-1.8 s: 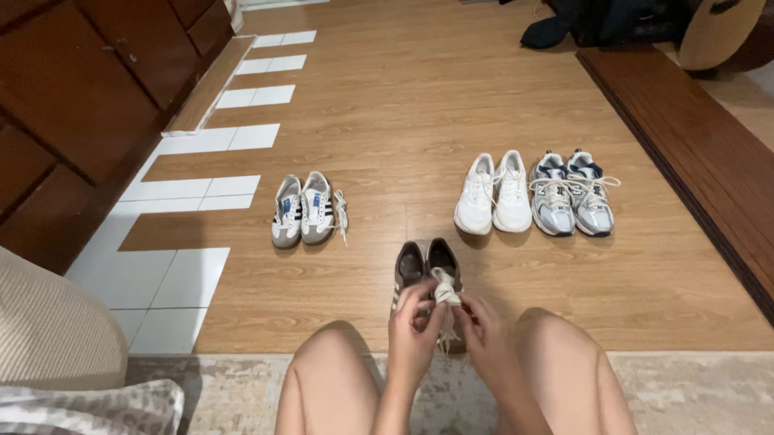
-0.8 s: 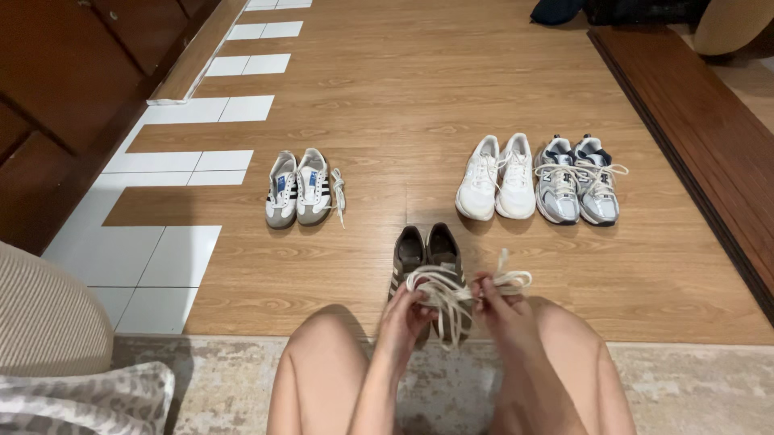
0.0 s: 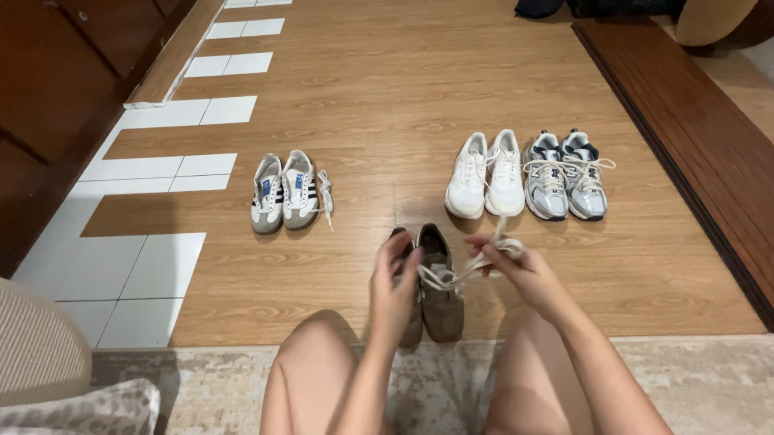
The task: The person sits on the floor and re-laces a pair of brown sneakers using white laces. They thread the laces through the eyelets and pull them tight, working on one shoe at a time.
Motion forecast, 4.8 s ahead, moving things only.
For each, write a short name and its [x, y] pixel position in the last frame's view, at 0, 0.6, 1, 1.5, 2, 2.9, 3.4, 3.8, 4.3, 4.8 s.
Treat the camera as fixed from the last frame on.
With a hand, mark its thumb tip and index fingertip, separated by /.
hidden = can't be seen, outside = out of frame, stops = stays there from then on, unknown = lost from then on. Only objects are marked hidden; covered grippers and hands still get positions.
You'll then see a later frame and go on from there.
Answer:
brown sneaker with white stripes: [409, 302] [409, 302] [409, 302] [409, 302] [409, 302] [409, 302] [409, 302] [409, 302] [409, 302] [399, 259]
white shoelace: [453, 275] [439, 273] [425, 258] [452, 260] [495, 259] [429, 289] [402, 172] [396, 169] [440, 247] [407, 301]
white shoelace: [478, 262] [483, 259] [522, 265] [514, 253] [519, 237] [509, 284] [496, 299] stops
left hand: [416, 257]/[407, 237] [408, 195]/[424, 205] [319, 138]/[347, 159] [414, 207]/[379, 190] [456, 312]/[455, 286] [357, 266]/[348, 268] [364, 128]/[424, 135] [391, 140]/[415, 135] [435, 246]/[439, 255] [425, 319]/[392, 301]
right hand: [489, 252]/[472, 244] [510, 233]/[480, 232] [536, 233]/[517, 236] [528, 229]/[513, 231] [539, 168]/[518, 180] [505, 233]/[503, 231] [493, 276]/[491, 268] [505, 212]/[491, 224] [461, 239]/[454, 223] [440, 305]/[460, 278]

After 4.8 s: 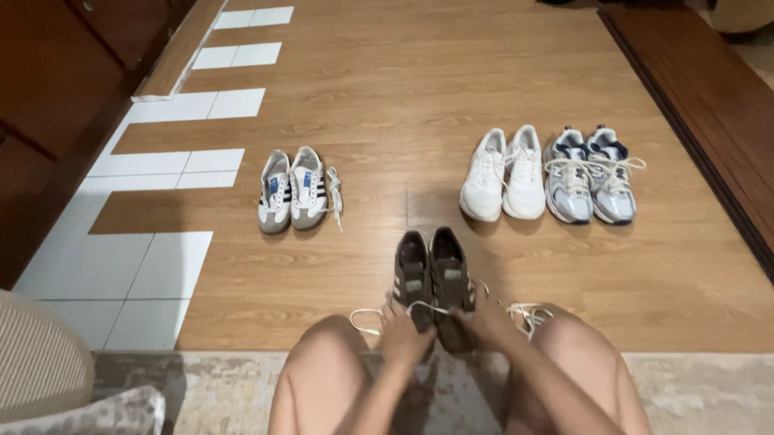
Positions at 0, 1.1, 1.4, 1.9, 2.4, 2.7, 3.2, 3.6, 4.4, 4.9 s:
brown sneaker with white stripes: [412, 278] [395, 252] [391, 259] stops
brown sneaker with white stripes: [451, 285] [445, 269] stops
white shoelace: [417, 306] [400, 288] [413, 285] [421, 293] [458, 321] [427, 359] [446, 360] [446, 363] stops
left hand: [436, 326]/[401, 305] [401, 290]/[381, 280] [359, 276]/[367, 283] [428, 299]/[424, 296] [450, 342]/[448, 355] [491, 395]/[477, 396] [448, 305]/[460, 304] [455, 303]/[456, 299] [430, 297]/[421, 298] [434, 305]/[427, 303]
right hand: [452, 310]/[473, 281] [433, 319]/[468, 276] [492, 305]/[489, 309] [441, 310]/[436, 293] [498, 286]/[498, 264] [539, 256]/[563, 231] [470, 326]/[475, 274] [475, 319]/[463, 294] [463, 310]/[466, 304] [450, 311]/[450, 306]

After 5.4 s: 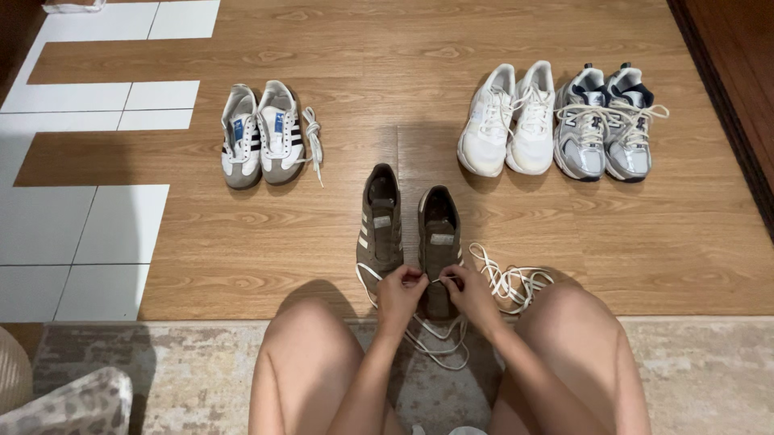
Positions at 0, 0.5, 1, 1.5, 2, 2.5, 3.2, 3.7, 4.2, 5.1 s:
white shoelace: [435, 338] [438, 341] [440, 341] [439, 341] [441, 340] [442, 337] [436, 335] [378, 280] [403, 299] [420, 338]
left hand: [425, 276]/[418, 273] [421, 279]/[439, 269] [422, 278]/[437, 269] [423, 282]/[431, 267] [422, 282]/[414, 258] [425, 288]/[418, 281] [405, 283]/[399, 282] [180, 256]/[182, 257] [273, 247]/[272, 242] [458, 252]/[466, 253]
right hand: [443, 279]/[444, 274] [449, 288]/[453, 282] [451, 279]/[454, 274] [443, 280]/[444, 274] [439, 283]/[442, 277] [437, 281]/[436, 276] [439, 284]/[440, 283] [435, 290]/[434, 283] [436, 285]/[437, 280] [487, 258]/[481, 270]

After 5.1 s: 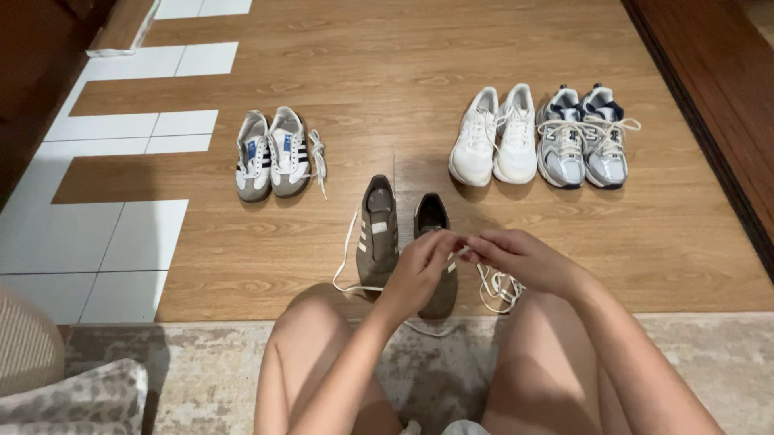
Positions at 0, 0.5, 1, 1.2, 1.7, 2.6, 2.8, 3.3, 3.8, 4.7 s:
white shoelace: [417, 324] [395, 237] [385, 260] [354, 277] [360, 279] stops
left hand: [448, 241]/[455, 244] [299, 236]/[314, 242] [324, 242]/[312, 231] [432, 256]/[430, 237] [427, 277]/[423, 273] [434, 281]/[431, 280] [422, 272]/[420, 273] [428, 286]/[430, 281] [433, 280]/[433, 278] [436, 278]/[435, 272]
right hand: [474, 246]/[470, 259] [520, 231]/[512, 254] [469, 250]/[457, 256] [441, 269]/[431, 266] [448, 284]/[451, 289] [454, 278]/[451, 271] [450, 269]/[457, 266] [450, 278]/[458, 269] [450, 278]/[455, 271] [447, 279]/[449, 277]

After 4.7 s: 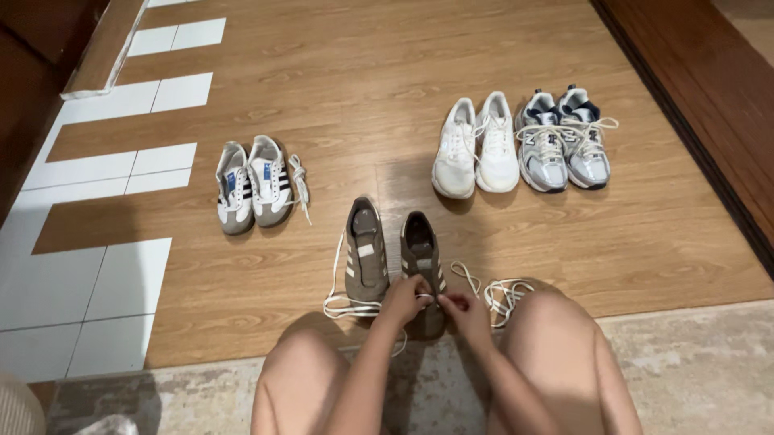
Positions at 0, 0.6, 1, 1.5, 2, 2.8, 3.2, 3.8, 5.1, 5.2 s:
brown sneaker with white stripes: [422, 269] [426, 267] [428, 273] [426, 276] [426, 278] [429, 280] [425, 280] [427, 281] [434, 283] [434, 283]
white shoelace: [357, 307] [427, 299] [463, 296] [447, 303] [468, 302] [444, 309] [434, 309] [415, 309] [431, 310] [430, 311]
left hand: [429, 299]/[427, 293] [429, 299]/[432, 294] [419, 293]/[422, 279] [444, 304]/[435, 279] [429, 299]/[428, 296] [421, 311]/[418, 299] [420, 298]/[412, 292] [374, 305]/[361, 305] [350, 259]/[342, 285] [355, 243]/[348, 270]
right hand: [440, 298]/[442, 296] [473, 306]/[475, 305] [555, 316]/[555, 312] [526, 306]/[519, 304] [749, 256]/[752, 255] [484, 306]/[483, 295] [445, 312]/[448, 312] [453, 309]/[457, 307] [515, 249]/[504, 247] [511, 233]/[497, 232]

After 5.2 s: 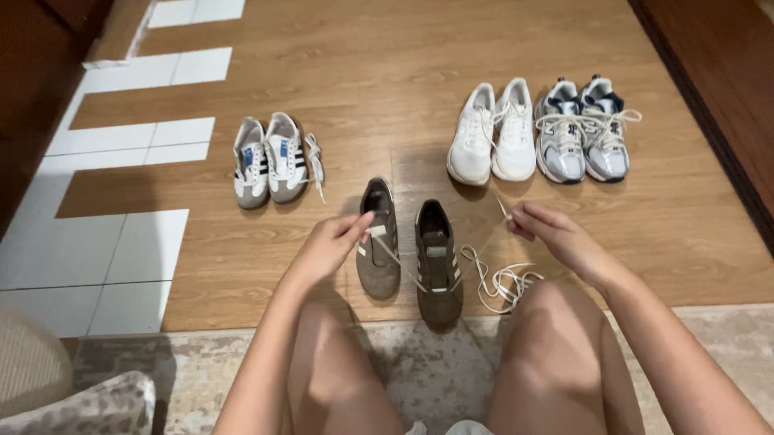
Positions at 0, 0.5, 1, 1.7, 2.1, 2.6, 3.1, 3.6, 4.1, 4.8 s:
white shoelace: [439, 290] [448, 258] [457, 201] [474, 189] [471, 220] [459, 196] [444, 190] [461, 148] [488, 218] [526, 168]
left hand: [368, 219]/[360, 245] [427, 84]/[444, 111] [481, 15]/outside [513, 8]/outside [388, 152]/[384, 135] [430, 286]/[426, 285] [413, 272]/[412, 275] [446, 188]/[441, 189] outside outside
right hand: [525, 217]/[510, 216] [491, 104]/[479, 135] outside [456, 199]/[463, 162] [482, 114]/[473, 153] [500, 84]/[481, 120] [502, 55]/[486, 97] [496, 10]/[478, 71] outside unknown

